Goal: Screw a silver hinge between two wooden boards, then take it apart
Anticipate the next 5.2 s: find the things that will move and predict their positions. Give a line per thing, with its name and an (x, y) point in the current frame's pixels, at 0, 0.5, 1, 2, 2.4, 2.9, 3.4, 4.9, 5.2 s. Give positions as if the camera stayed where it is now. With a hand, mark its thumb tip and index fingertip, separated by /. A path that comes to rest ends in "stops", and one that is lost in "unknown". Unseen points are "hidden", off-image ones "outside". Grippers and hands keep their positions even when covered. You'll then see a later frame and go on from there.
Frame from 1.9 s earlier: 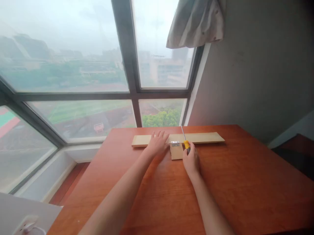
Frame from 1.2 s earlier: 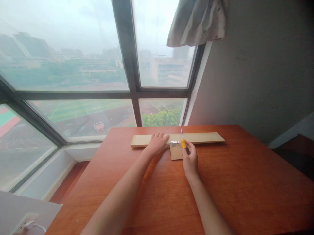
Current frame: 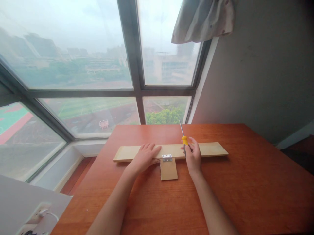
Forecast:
yellow and black screwdriver: (185, 140) (184, 140) (183, 141) (187, 136) (185, 139) (182, 144) (184, 150) (182, 153) (179, 155)
left hand: (159, 160)/(163, 149) (158, 161)/(161, 149) (148, 146)/(151, 146) (150, 150)/(155, 150) (151, 150)/(157, 147) (158, 151)/(160, 147) (159, 151)/(161, 149) stops
right hand: (186, 144)/(189, 138) (185, 144)/(188, 138) (183, 145)/(186, 139) (188, 142)/(185, 135) (184, 137)/(186, 126) (182, 139)/(184, 127) (182, 144)/(184, 133) (179, 154)/(177, 139) (187, 159)/(173, 143)

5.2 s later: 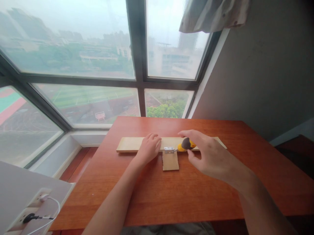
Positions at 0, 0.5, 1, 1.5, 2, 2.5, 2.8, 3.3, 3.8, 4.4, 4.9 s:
yellow and black screwdriver: (184, 146) (183, 143) (184, 141) (184, 140) (184, 139) (184, 138) stops
left hand: (160, 143)/(162, 142) (160, 143)/(162, 140) (162, 143)/(164, 144) (166, 159)/(163, 152) (168, 161)/(162, 152) (168, 161)/(165, 149) (168, 163)/(164, 148) (168, 162)/(165, 146) (169, 160)/(165, 147) (170, 160)/(165, 147) (170, 160)/(164, 149)
right hand: (192, 150)/(179, 135) (184, 144)/(177, 132) (188, 142)/(180, 130) (187, 139)/(182, 126) (188, 136)/(181, 125) (188, 135)/(180, 123) (183, 130)/(180, 124) (182, 130)/(180, 131) (185, 131)/(179, 125) (185, 135)/(179, 125) (181, 132)/(178, 125)

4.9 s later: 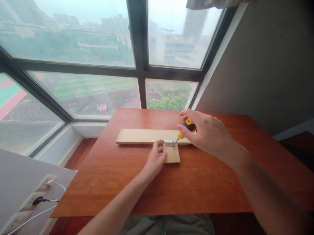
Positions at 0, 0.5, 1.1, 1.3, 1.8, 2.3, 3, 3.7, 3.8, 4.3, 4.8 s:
left hand: (170, 153)/(165, 142) (168, 152)/(165, 148) (171, 156)/(170, 146) stops
right hand: (183, 125)/(180, 117) (185, 129)/(178, 113) (184, 129)/(180, 116) (187, 126)/(183, 119) (190, 128)/(184, 121) (190, 132)/(183, 118) (182, 126)/(186, 123) (187, 127)/(184, 122) (187, 130)/(184, 120) (188, 130)/(184, 120) (187, 128)/(184, 118)

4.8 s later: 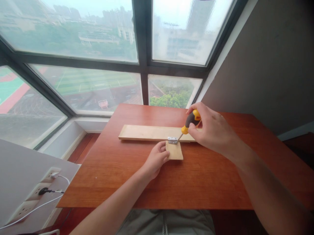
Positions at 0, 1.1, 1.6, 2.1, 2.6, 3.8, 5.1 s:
yellow and black screwdriver: (188, 126) (188, 123) (182, 125) (182, 126) (181, 125) stops
right hand: (192, 125)/(189, 115) (191, 117)/(187, 107) (186, 121)/(181, 112) (186, 121)/(182, 113) (185, 120)/(181, 113) (183, 122)/(179, 110) (181, 119)/(177, 110)

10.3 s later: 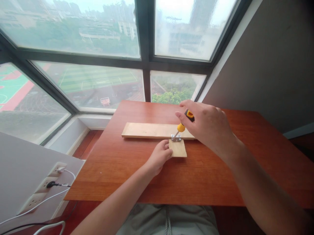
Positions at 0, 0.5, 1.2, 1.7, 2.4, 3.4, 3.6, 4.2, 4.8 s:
yellow and black screwdriver: (184, 124) (184, 123) (183, 123) (183, 123) (183, 123) (188, 123) (190, 123) (195, 122) (204, 126)
left hand: (176, 154)/(177, 142) (176, 154)/(177, 142) (176, 154)/(176, 142) (177, 152)/(176, 142) (173, 150)/(170, 143) (173, 152)/(174, 143) (173, 153)/(174, 143) (173, 153)/(174, 143) (175, 148)/(168, 145)
right hand: (181, 114)/(181, 107) (186, 112)/(181, 110) (187, 120)/(181, 107) (185, 120)/(181, 109) (185, 118)/(182, 107) (190, 119)/(187, 108) (193, 118)/(191, 108) (200, 117)/(196, 106) (209, 122)/(206, 112)

